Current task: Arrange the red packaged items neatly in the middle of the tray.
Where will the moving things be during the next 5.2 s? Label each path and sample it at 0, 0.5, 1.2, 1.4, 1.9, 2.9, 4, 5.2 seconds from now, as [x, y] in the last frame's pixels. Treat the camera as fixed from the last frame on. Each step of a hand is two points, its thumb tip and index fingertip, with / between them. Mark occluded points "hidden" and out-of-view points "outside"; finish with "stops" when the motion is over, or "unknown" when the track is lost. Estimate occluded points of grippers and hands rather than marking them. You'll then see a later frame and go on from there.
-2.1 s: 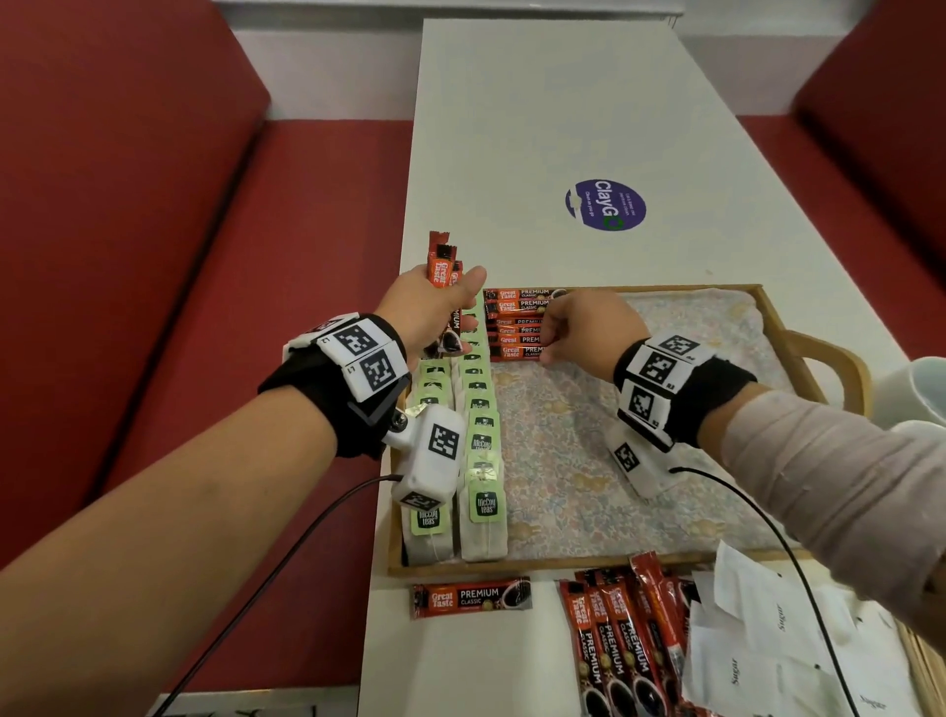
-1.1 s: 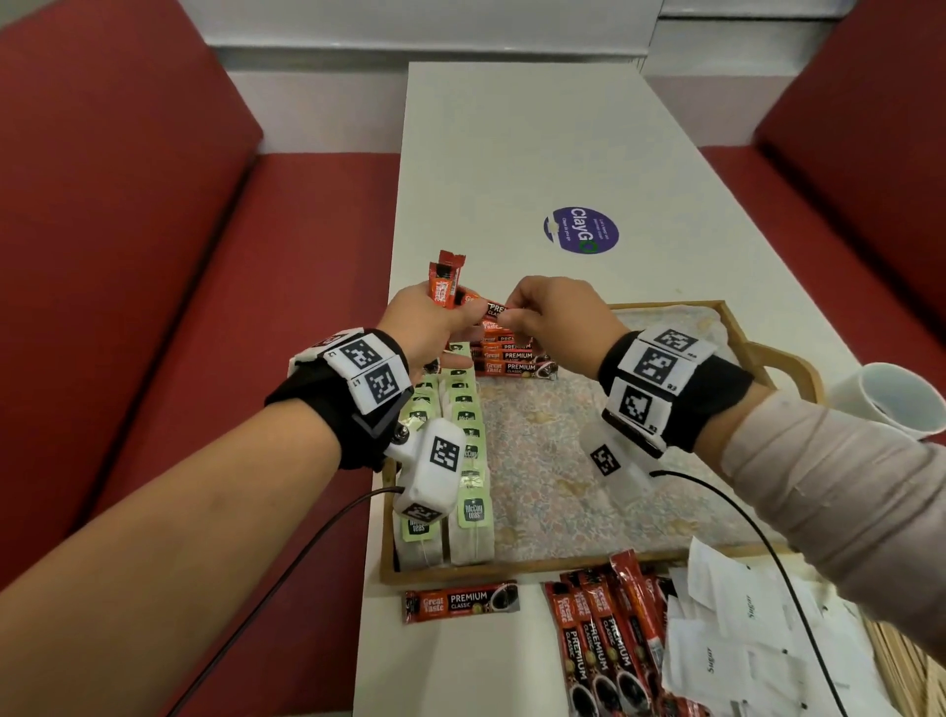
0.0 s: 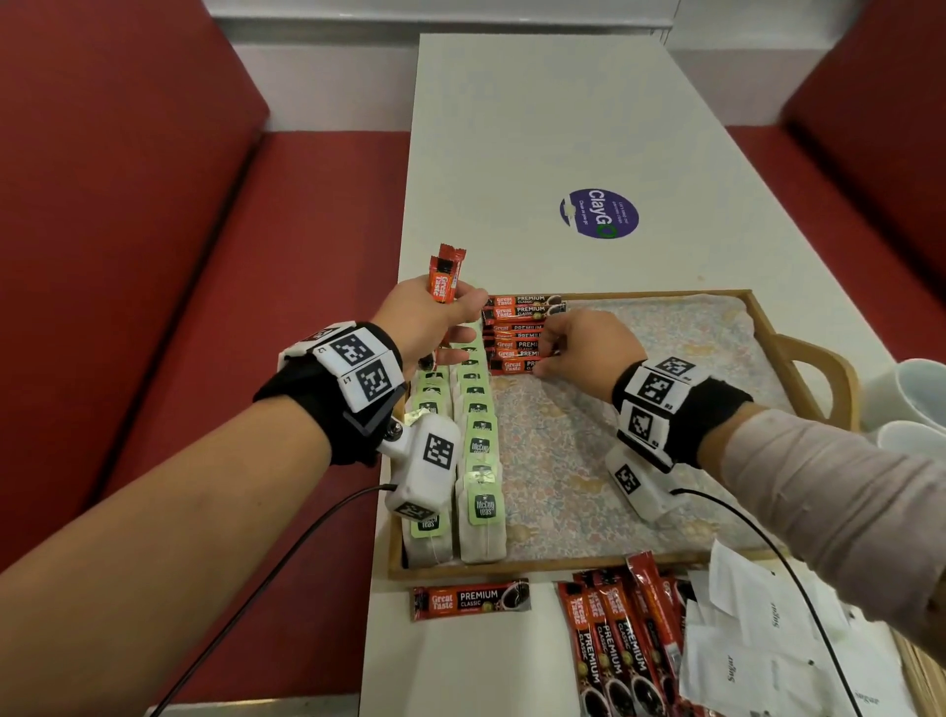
bunch of red coffee sachets: [445, 279] [455, 279] [453, 280] [452, 278] [477, 277] [450, 277] [465, 293] [534, 388]
red coffee sachet: hidden hidden [516, 312] [500, 304] [530, 291] [532, 375] stops
left hand: [484, 292]/[479, 296] [479, 295]/[491, 297] [518, 279]/[504, 312] [503, 273]/[500, 300] [518, 310]/[519, 306] [482, 293]/[482, 294] [478, 261]/[489, 274] [492, 350]/[504, 339]
right hand: [537, 372]/[545, 359] [532, 306]/[545, 305] [508, 323]/[487, 303] [501, 302]/[499, 292] [526, 270]/[546, 262] [565, 372]/[573, 363] [501, 299]/[507, 306] [576, 387]/[577, 382]

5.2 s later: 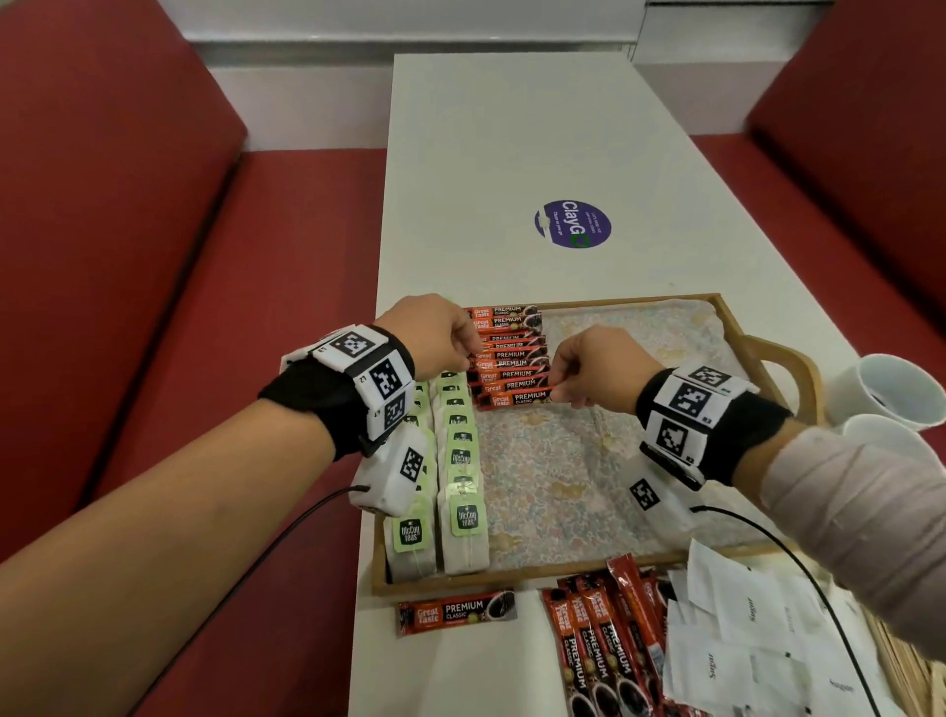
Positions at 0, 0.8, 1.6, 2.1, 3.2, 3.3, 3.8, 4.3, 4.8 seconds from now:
bunch of red coffee sachets: [513, 398] [513, 398] [520, 424] [520, 424] [520, 424] [520, 424] hidden hidden hidden
bunch of red coffee sachets: [594, 653] [594, 653] [594, 653] [588, 647] [558, 597] [553, 580] [478, 439] [457, 354] [424, 321]
red coffee sachet: hidden hidden hidden hidden hidden hidden [572, 491] [521, 399] [526, 412]
left hand: [469, 362]/[480, 351] [493, 393]/[501, 368] [568, 590]/[555, 582] [578, 661]/[549, 665] [586, 617]/[597, 620] [584, 602]/[590, 606] [533, 442]/[519, 461] [502, 390]/[485, 377] [469, 341]/[449, 339]
right hand: [553, 395]/[554, 390] [542, 397]/[562, 376] [608, 582]/[626, 573] [614, 649]/[625, 645] [582, 649]/[582, 626] [582, 627]/[581, 614] [590, 517]/[569, 518] [554, 411]/[562, 412] [559, 409]/[562, 408]

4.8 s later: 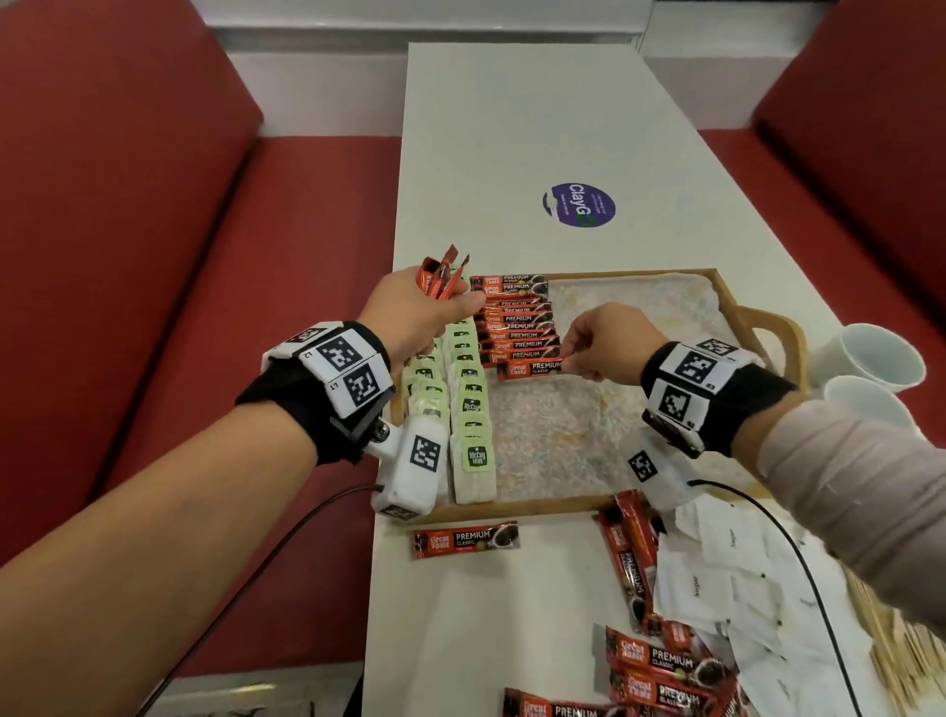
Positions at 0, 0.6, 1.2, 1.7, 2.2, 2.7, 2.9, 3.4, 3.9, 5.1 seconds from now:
bunch of red coffee sachets: [442, 276] [446, 277] [446, 310] [463, 324] [468, 273] [444, 267] [436, 269] [429, 271] [431, 278] [448, 306]
red coffee sachet: hidden hidden hidden [475, 312] [486, 325] [497, 283] [489, 279] [532, 344] [522, 377] [529, 374]
left hand: [483, 294]/[464, 293] [485, 298]/[468, 293] [461, 271]/[477, 297] [489, 288]/[499, 307] [506, 300]/[496, 300] [499, 273]/[479, 263] [492, 271]/[469, 266] [482, 275]/[457, 279] [480, 280]/[456, 281] [491, 294]/[506, 277]
right hand: [562, 365]/[566, 363] [548, 362]/[549, 359] [529, 351]/[546, 347] [494, 297]/[490, 277] [510, 300]/[515, 284] [510, 311]/[515, 295] [500, 325]/[505, 305] [563, 340]/[559, 343] [550, 364]/[552, 365] [510, 318]/[529, 317]

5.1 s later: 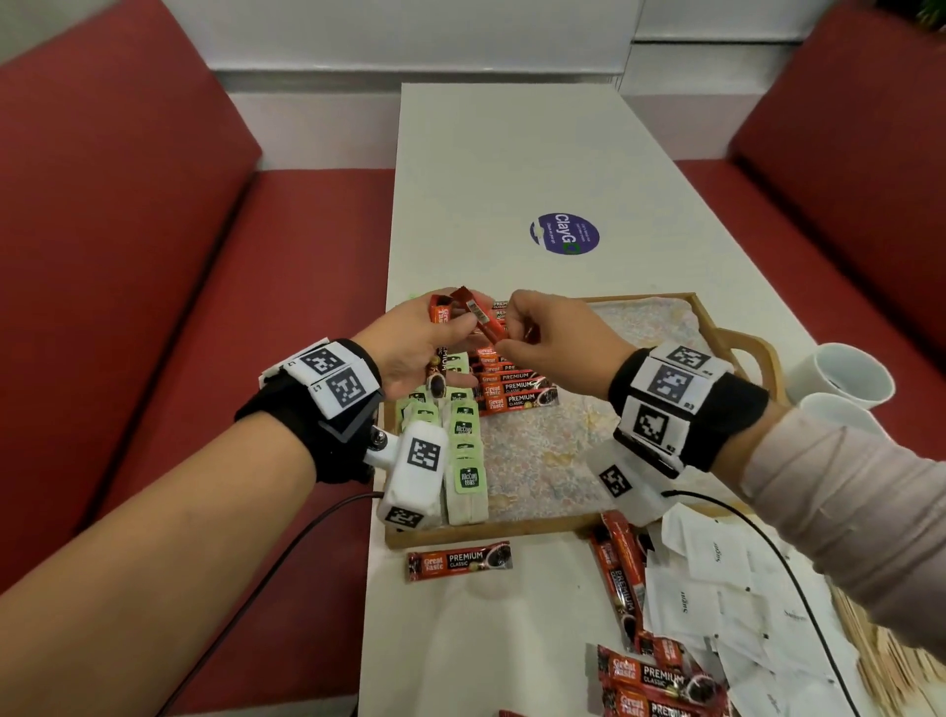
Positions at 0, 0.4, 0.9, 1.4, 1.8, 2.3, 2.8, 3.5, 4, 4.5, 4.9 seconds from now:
bunch of red coffee sachets: [439, 333] [437, 324] [439, 310] [442, 311] [443, 311] [456, 314] [486, 341] [517, 379] [514, 418] [510, 419] [522, 419]
red coffee sachet: [482, 315] [493, 327] [500, 334] [525, 402] [514, 409] [511, 411] [517, 407] [517, 407] [517, 407] hidden hidden
left hand: [480, 321]/[494, 305] [481, 310]/[484, 316] [472, 326]/[468, 320] [471, 309]/[465, 324] [463, 313]/[464, 323] [467, 316]/[473, 317] [495, 302]/[484, 309] [481, 370]/[483, 340] [475, 378]/[478, 351] [481, 384]/[484, 355] [514, 427]/[509, 402]
right hand: [498, 343]/[516, 342] [516, 348]/[510, 342] [515, 338]/[517, 333] [552, 392]/[556, 391] [537, 400]/[541, 399] [529, 395]/[547, 382] [476, 380]/[490, 350] [538, 384]/[539, 378] [544, 418]/[542, 407] [536, 415]/[538, 406] [542, 416]/[555, 404]

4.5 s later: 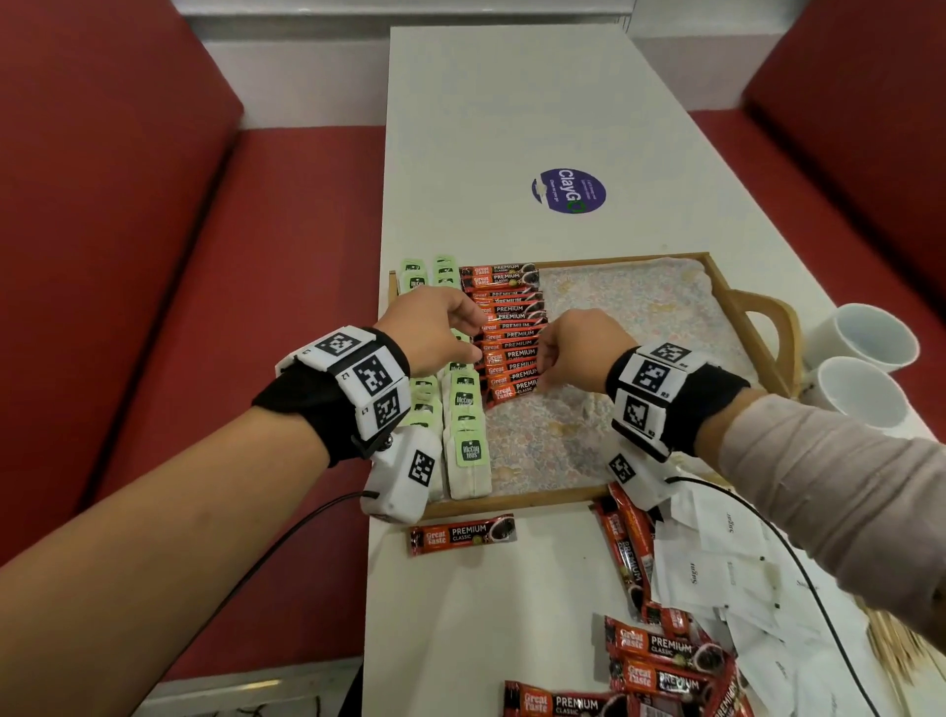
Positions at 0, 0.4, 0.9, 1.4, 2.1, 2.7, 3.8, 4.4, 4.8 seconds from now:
bunch of red coffee sachets: [664, 659] [664, 659] [664, 659] [673, 667] [624, 628] [614, 521] [491, 391] [419, 322] [434, 332]
red coffee sachet: hidden hidden hidden hidden hidden hidden [578, 409] [522, 403] [519, 403]
left hand: [482, 353]/[485, 322] [517, 397]/[513, 371] [629, 531]/[635, 519] outside/[645, 596] [614, 666]/[623, 621] [689, 610]/[662, 531] [540, 389]/[540, 376] [452, 316]/[454, 319] [450, 325]/[465, 331]
right hand: [540, 384]/[543, 374] [548, 386]/[561, 373] [625, 503]/[633, 495] outside/[683, 628] [635, 674]/[642, 635] [593, 567]/[585, 541] [597, 412]/[595, 415] [548, 390]/[549, 390] [539, 392]/[550, 391]

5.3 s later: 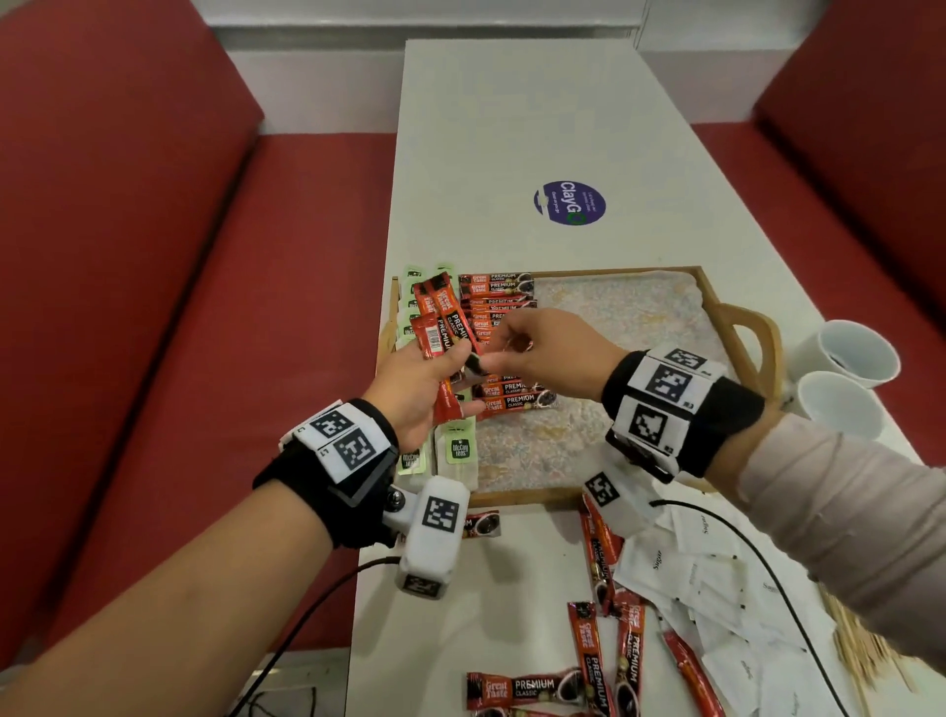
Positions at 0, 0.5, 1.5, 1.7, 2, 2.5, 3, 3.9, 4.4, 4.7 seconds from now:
bunch of red coffee sachets: [438, 333] [429, 320] [392, 310] [396, 311] [443, 318] [511, 354] [515, 358] [509, 354] [491, 333] [474, 344]
red coffee sachet: [460, 325] [486, 325] [513, 416] [509, 417] [497, 419] [522, 417] [530, 414] [521, 415] [519, 408] [524, 406]
left hand: [468, 340]/[475, 331] [463, 322]/[464, 313] [427, 310]/[425, 312] [432, 313]/[430, 313] [457, 347]/[455, 350] [505, 412]/[493, 389] [504, 412]/[499, 389] [496, 417]/[487, 382] [505, 382]/[484, 374] [491, 334]/[517, 345]
right hand: [475, 358]/[493, 355] [506, 364]/[517, 352] [550, 408]/[552, 400] [528, 418]/[532, 394] [523, 419]/[522, 408] [552, 394]/[548, 385] [556, 393]/[550, 388] [553, 420]/[564, 407] [549, 399]/[565, 383] [528, 323]/[536, 317]

